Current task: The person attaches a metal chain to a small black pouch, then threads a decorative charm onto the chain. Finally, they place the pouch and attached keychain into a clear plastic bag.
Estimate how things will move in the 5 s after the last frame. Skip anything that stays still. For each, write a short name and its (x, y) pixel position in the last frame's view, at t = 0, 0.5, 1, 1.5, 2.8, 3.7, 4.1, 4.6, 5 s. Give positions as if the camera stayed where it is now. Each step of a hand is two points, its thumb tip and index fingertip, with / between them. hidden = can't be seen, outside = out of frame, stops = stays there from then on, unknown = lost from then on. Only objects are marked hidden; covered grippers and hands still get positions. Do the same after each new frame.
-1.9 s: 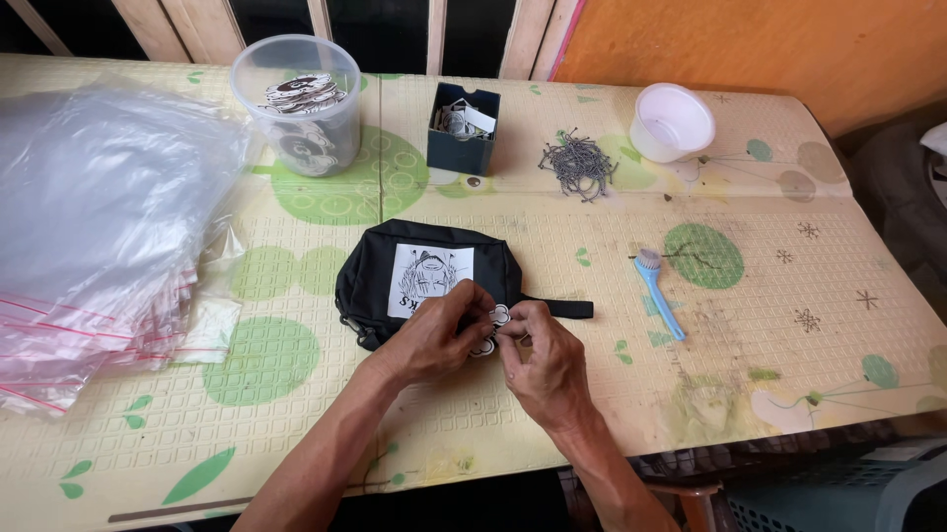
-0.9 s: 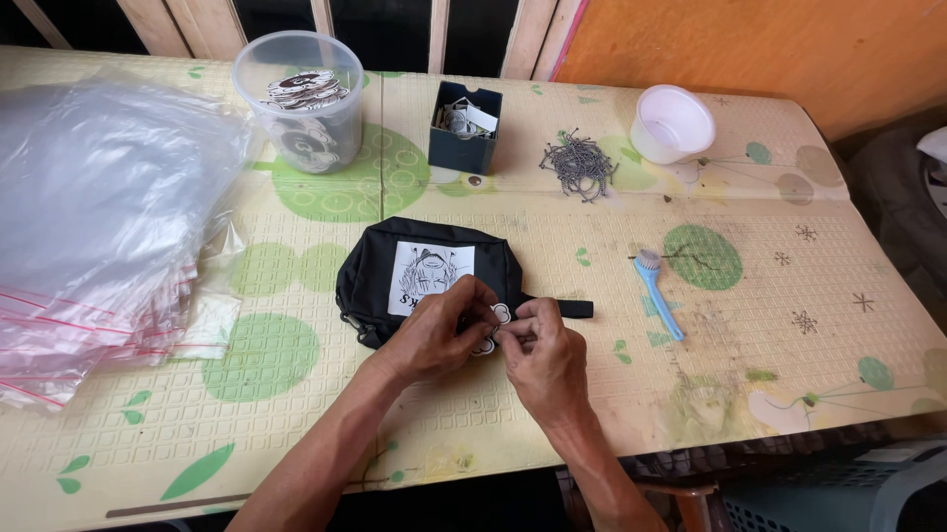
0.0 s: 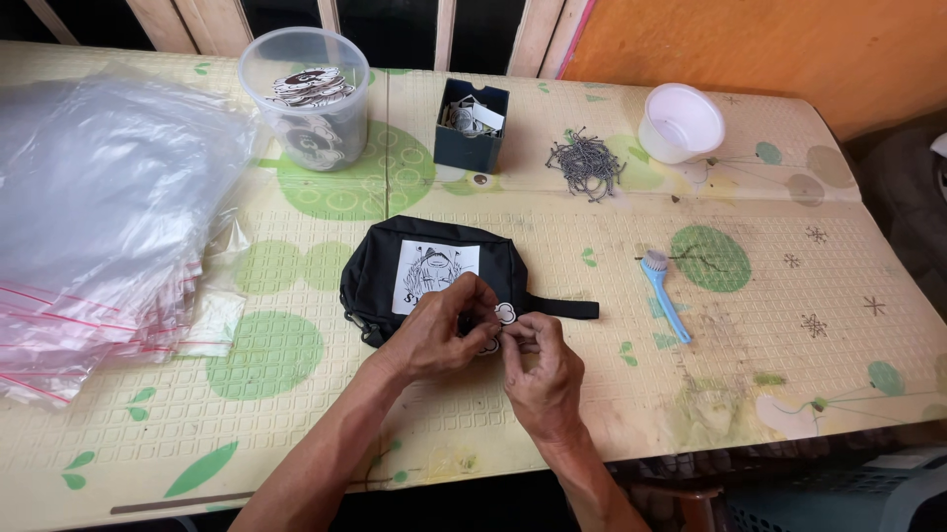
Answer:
skull and crossbones charm tag: (496, 321) (496, 321) (496, 321) (496, 322) (496, 321) (500, 325) (492, 302) (497, 300) (502, 299)
left hand: (490, 328)/(490, 309) (492, 322)/(486, 310) (492, 321)/(484, 311) (491, 321)/(486, 308) (492, 322)/(488, 309) (492, 313)/(493, 314) (505, 331)/(506, 325) (508, 344)/(515, 315) (501, 343)/(507, 325)

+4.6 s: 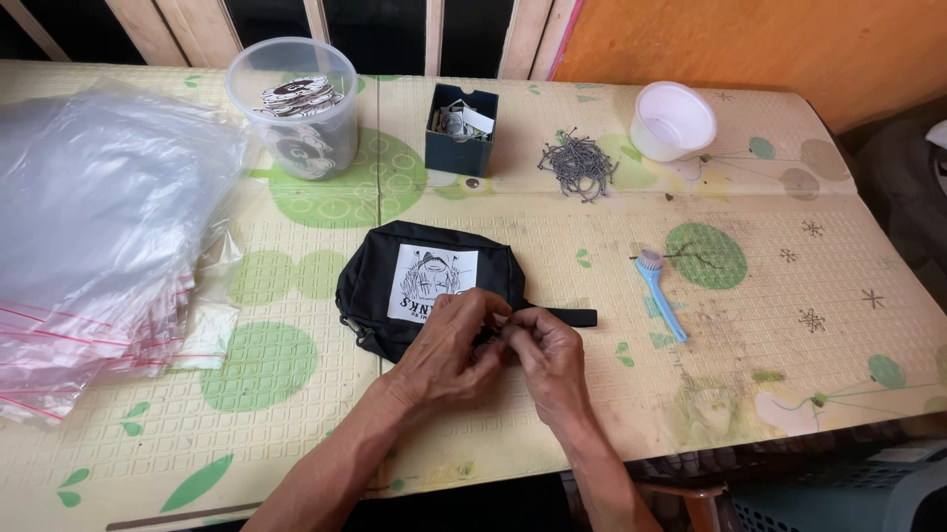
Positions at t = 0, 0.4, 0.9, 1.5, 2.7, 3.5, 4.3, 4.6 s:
short metal ball chain: (500, 331) (500, 332) (502, 333) (503, 338) (512, 350) (515, 354) (505, 332) (505, 333)
left hand: (501, 348)/(507, 319) (495, 347)/(501, 328) (498, 338)/(498, 330) (491, 329)/(498, 327) (498, 336)/(494, 330) (501, 339)/(494, 331) (500, 330)/(496, 327) (500, 328)/(497, 330)
right hand: (505, 327)/(501, 327) (508, 325)/(504, 325) (508, 329)/(505, 327) (507, 342)/(509, 340) (509, 321)/(504, 329) (514, 318)/(509, 328) (505, 339)/(493, 345) (510, 329)/(503, 334)

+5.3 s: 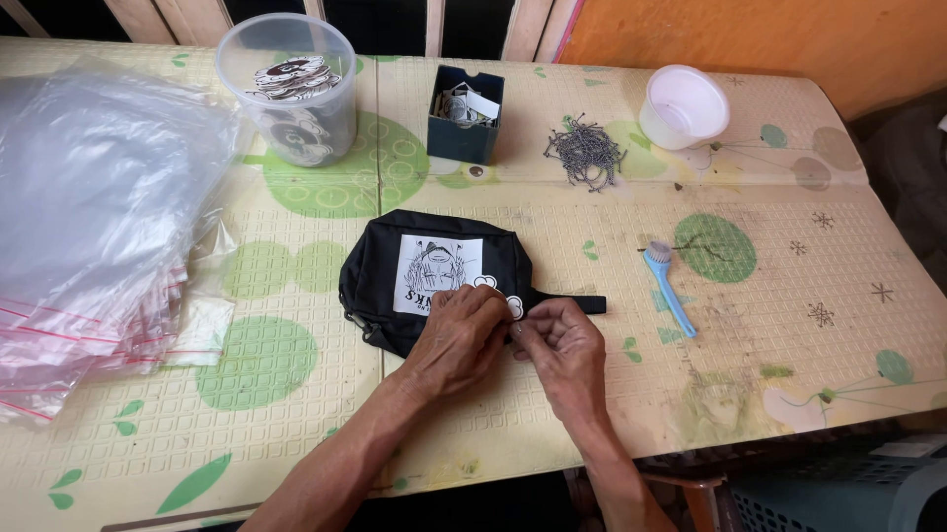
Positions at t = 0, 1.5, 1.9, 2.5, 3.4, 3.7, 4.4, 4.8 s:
right hand: (517, 325)/(524, 316) (523, 324)/(515, 321) (520, 328)/(515, 319) (523, 333)/(517, 329) stops

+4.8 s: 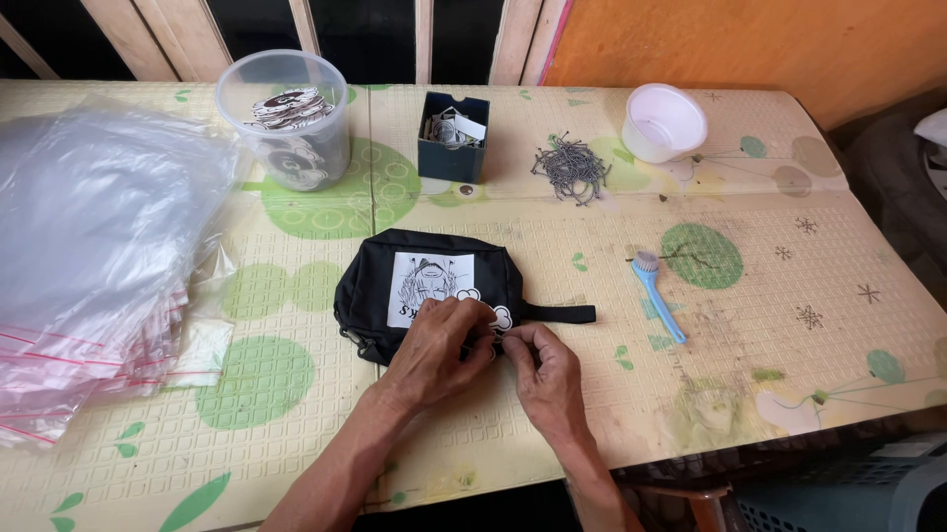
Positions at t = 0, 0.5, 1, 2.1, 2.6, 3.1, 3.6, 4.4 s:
CHIPIND logo sticker: (469, 127) (469, 127) (469, 127) (446, 107) (443, 116) (422, 86) (318, 99) (361, 319)
left hand: (483, 340)/(490, 325) (475, 325)/(480, 318) (482, 328)/(464, 304) (450, 315)/(404, 308) (445, 305)/(395, 301) (443, 307)/(394, 302) (383, 265)/(388, 274) (382, 276)/(381, 278)
right hand: (508, 340)/(505, 344) (516, 349)/(515, 357) (518, 346)/(519, 342) (476, 128)/(474, 128) (471, 144)/(478, 152) (455, 112)/(463, 118) (431, 162)/(429, 139) (431, 285)/(423, 276)

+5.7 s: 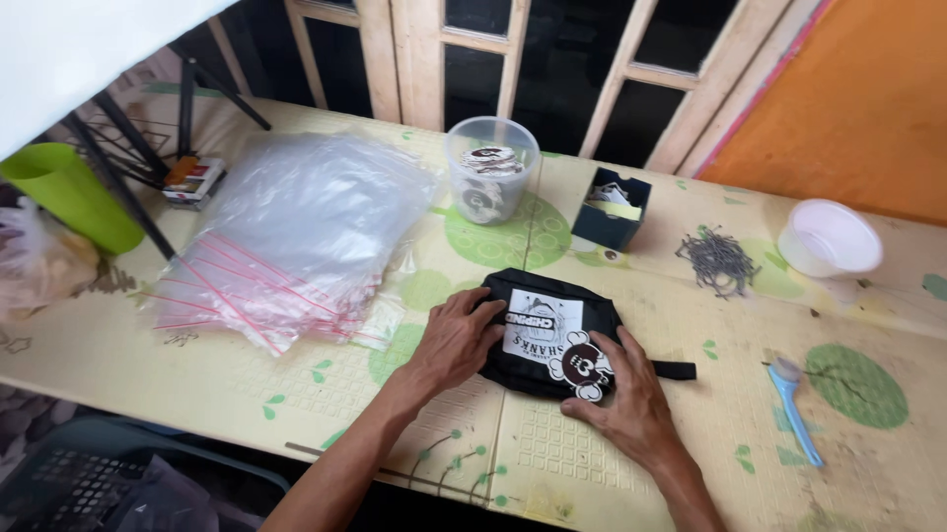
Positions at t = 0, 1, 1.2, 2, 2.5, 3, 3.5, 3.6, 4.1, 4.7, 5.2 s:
black pouch with white printed patch: (547, 334) (573, 350) (593, 363) (615, 373) (612, 370) (615, 361) (599, 356) (595, 359) stops
skull and crossbones charm tag: (583, 365) (583, 365) (583, 365) (583, 365) (583, 365) (583, 365) (660, 416) (656, 421) (654, 413) (643, 415) (636, 410)
clear plastic zip bag: (388, 288) (371, 284) (394, 311) (462, 298) (465, 303) (464, 315) (463, 316) (463, 316) (463, 318) stops
left hand: (499, 328)/(502, 303) (345, 234)/(343, 244) (421, 254)/(411, 264) (479, 320)/(494, 321) (481, 320)/(484, 312) (494, 327)/(503, 322) (518, 325)/(516, 321) (521, 329)/(521, 325) (540, 367)/(520, 352) (524, 363)/(514, 365) (520, 358)/(509, 370)
right hand: (563, 408)/(592, 335) (594, 422)/(653, 353) (621, 441)/(679, 368) (576, 400)/(587, 366) (547, 400)/(557, 378) (555, 390)/(555, 365) (549, 390)/(543, 386) (546, 399)/(537, 388) (542, 410)/(554, 372) (623, 438)/(637, 402) (653, 430)/(626, 394)

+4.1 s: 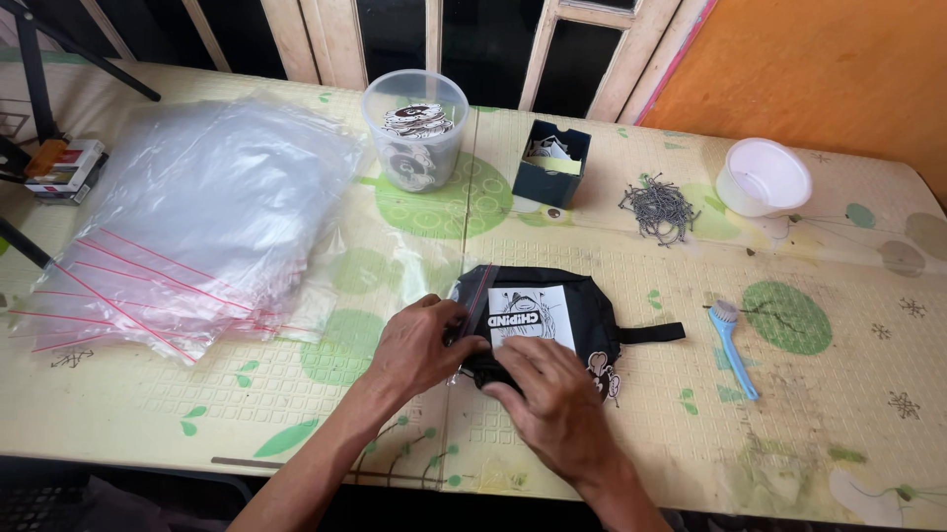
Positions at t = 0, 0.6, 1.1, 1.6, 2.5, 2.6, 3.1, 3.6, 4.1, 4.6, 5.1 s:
black pouch with white printed patch: (533, 328) (536, 330) (537, 331) (528, 337) (517, 332) (518, 333) (501, 327) (497, 332) (466, 322) (489, 324) (453, 321)
skull and crossbones charm tag: (599, 377) (591, 378) (585, 374) (557, 373) (569, 374) (569, 373) (547, 373) (527, 380) (496, 364) (519, 371) (491, 360)
left hand: (484, 342)/(463, 329) (468, 339)/(457, 342) (464, 335)/(453, 348) (459, 338)/(458, 346) (447, 335)/(444, 339) (449, 335)/(446, 337) (454, 334)/(458, 324) (453, 335)/(458, 326) (449, 333)/(456, 320) (475, 341)/(479, 324) (476, 338)/(473, 323)
right hand: (485, 390)/(495, 349) (571, 405)/(582, 368) (601, 392)/(571, 362) (556, 397)/(557, 360) (476, 375)/(485, 375) (473, 368)/(484, 374) (450, 364)/(459, 367) (581, 341)/(593, 318) (518, 345)/(538, 312) (536, 364)/(561, 327) (491, 345)/(520, 315)

